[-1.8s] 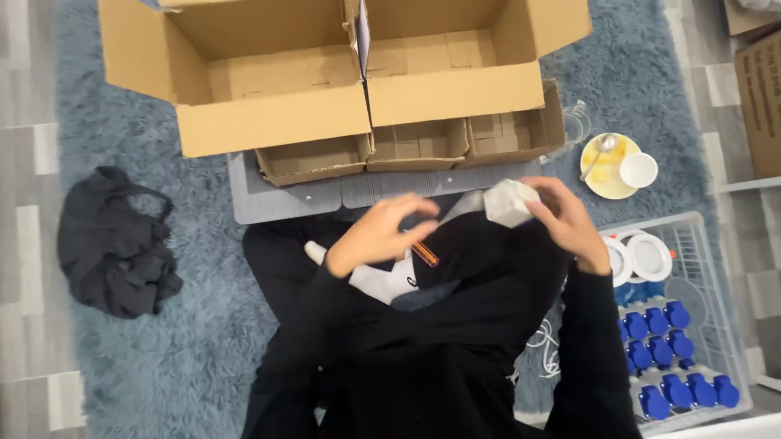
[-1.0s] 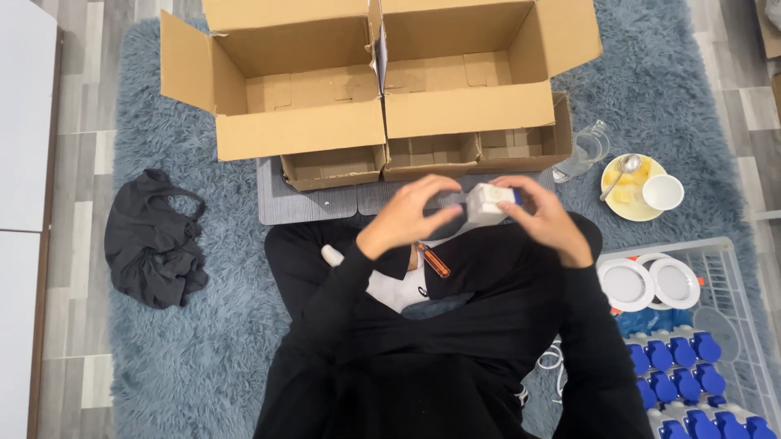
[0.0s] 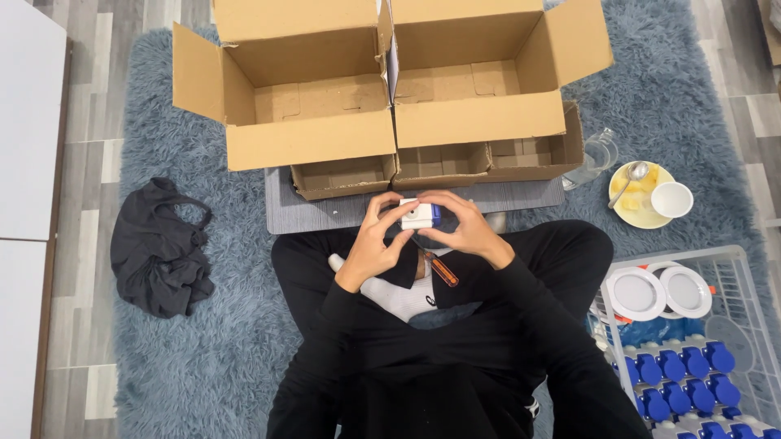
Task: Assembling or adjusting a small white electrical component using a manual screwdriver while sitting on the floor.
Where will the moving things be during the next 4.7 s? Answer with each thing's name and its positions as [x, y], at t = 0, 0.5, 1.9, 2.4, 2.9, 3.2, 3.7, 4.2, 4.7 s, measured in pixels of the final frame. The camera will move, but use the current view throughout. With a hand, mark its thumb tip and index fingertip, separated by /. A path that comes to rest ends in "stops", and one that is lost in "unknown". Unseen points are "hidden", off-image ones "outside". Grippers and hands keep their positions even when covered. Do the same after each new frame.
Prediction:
left hand: [411, 227]/[418, 201] [416, 219]/[416, 207] [428, 209]/[414, 205] [416, 212]/[424, 204] [411, 219]/[431, 209] [418, 210]/[425, 205] [412, 217]/[424, 209] [443, 179]/[438, 176] [430, 226]/[426, 209]

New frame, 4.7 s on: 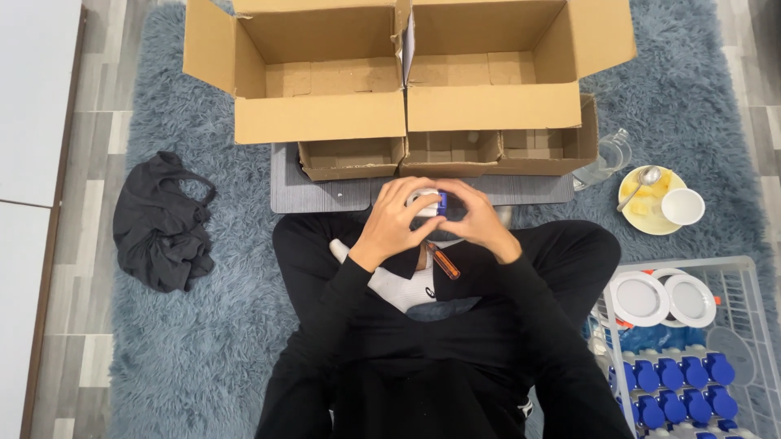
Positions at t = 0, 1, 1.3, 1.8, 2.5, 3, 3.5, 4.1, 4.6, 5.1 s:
orange-handled screwdriver: [442, 259] [487, 249] [544, 241] [539, 233] [537, 234] [535, 231] stops
right hand: [432, 222]/[433, 186] [496, 250]/[488, 245] [574, 241]/[568, 237] [567, 229]/[558, 226] [567, 226]/[555, 225] [543, 239]/[547, 228] [541, 236]/[545, 222] [537, 237]/[544, 220] stops

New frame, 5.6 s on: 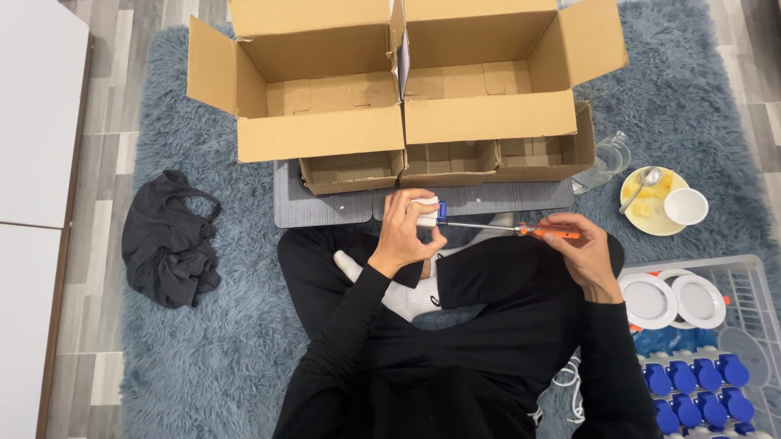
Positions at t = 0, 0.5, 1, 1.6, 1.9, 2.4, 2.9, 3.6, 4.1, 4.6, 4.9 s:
orange-handled screwdriver: [537, 232] [536, 231] [536, 232] [537, 233] [538, 232] [539, 230] [540, 230] [543, 226] [544, 227] [549, 230] [554, 230]
left hand: [434, 227]/[435, 209] [436, 228]/[435, 211] [437, 228]/[435, 211] [437, 228]/[435, 211] [438, 228]/[435, 212] [438, 227]/[434, 210] [439, 226]/[435, 210] [439, 224]/[435, 209] [441, 225]/[435, 210] [444, 218]/[446, 206] [440, 210]/[447, 208]
right hand: [544, 235]/[551, 216] [542, 236]/[544, 217] [541, 235]/[540, 222] [551, 224]/[542, 219] [544, 234]/[544, 219] [552, 225]/[543, 217] [556, 219]/[545, 219] [552, 228]/[552, 218] [555, 226]/[552, 219] [558, 233]/[559, 224] [565, 231]/[565, 222]

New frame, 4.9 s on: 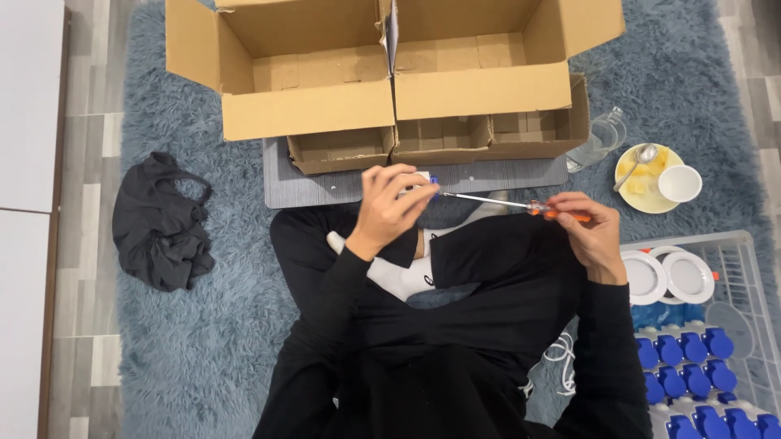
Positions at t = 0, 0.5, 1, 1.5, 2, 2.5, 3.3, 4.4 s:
orange-handled screwdriver: [547, 211] [551, 210] [543, 209] [543, 203] [541, 206] [536, 208] [530, 212] [527, 210]
left hand: [431, 191]/[438, 188] [350, 145]/[348, 146] [434, 210]/[430, 175] [431, 206]/[433, 172] [422, 206]/[435, 194] [435, 206]/[432, 198] stops
right hand: [558, 212]/[558, 203] [562, 213]/[562, 203] [554, 218]/[556, 201] [567, 205]/[561, 194] [568, 203]/[561, 197] [560, 204]/[554, 198] [543, 208]/[540, 200] [541, 211]/[535, 204]

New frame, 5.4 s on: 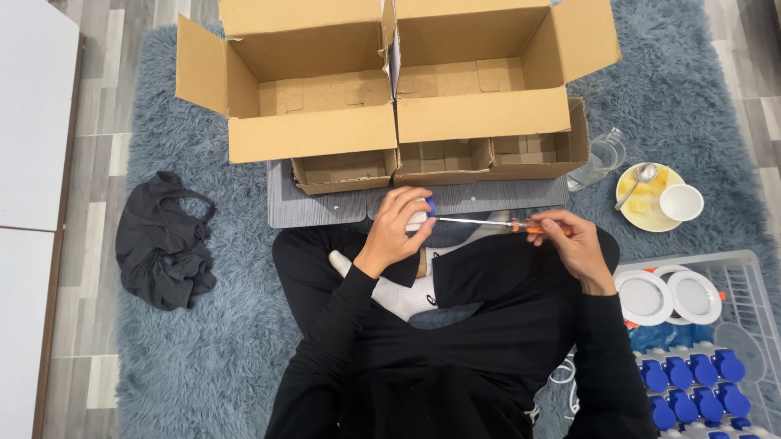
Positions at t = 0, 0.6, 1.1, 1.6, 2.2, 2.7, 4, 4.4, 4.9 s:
right hand: [545, 221]/[534, 216] [535, 220]/[531, 212] [535, 222]/[532, 210] [533, 221]/[533, 210] [534, 224]/[536, 211] [531, 222]/[534, 206] [539, 205]/[529, 205] [529, 219]/[527, 203] [526, 229]/[528, 206]

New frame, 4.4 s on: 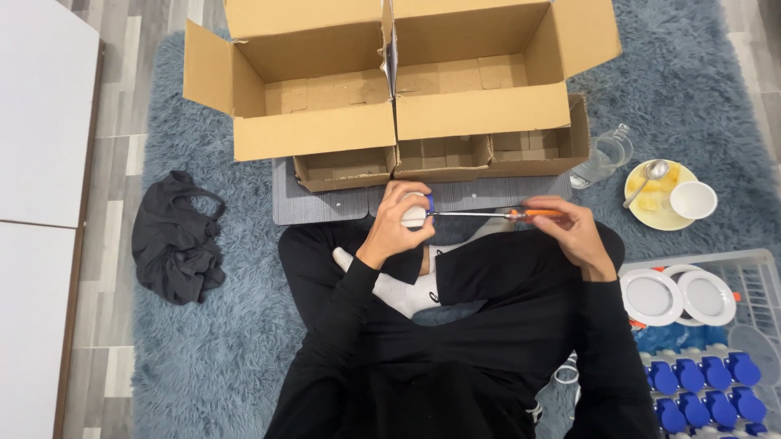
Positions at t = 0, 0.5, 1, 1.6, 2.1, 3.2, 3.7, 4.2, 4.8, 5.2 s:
orange-handled screwdriver: [528, 215] [527, 217] [529, 220] [532, 218] [532, 220] [533, 221] [535, 229] [541, 229] [545, 230] [550, 226]
left hand: [430, 219]/[429, 210] [427, 220]/[429, 209] [429, 220]/[429, 211] [431, 218]/[431, 209] [433, 217]/[433, 210] [431, 221]/[433, 210] [432, 221]/[434, 210] [436, 217]/[432, 209] [438, 209]/[443, 206] [360, 160]/[360, 157]
right hand: [531, 219]/[530, 203] [528, 229]/[531, 205] [533, 225]/[534, 212] [534, 222]/[535, 208] [534, 228]/[536, 214] [536, 230]/[537, 215] [537, 236]/[538, 222] [542, 237]/[546, 222] [551, 238]/[552, 222] [559, 234]/[558, 217]

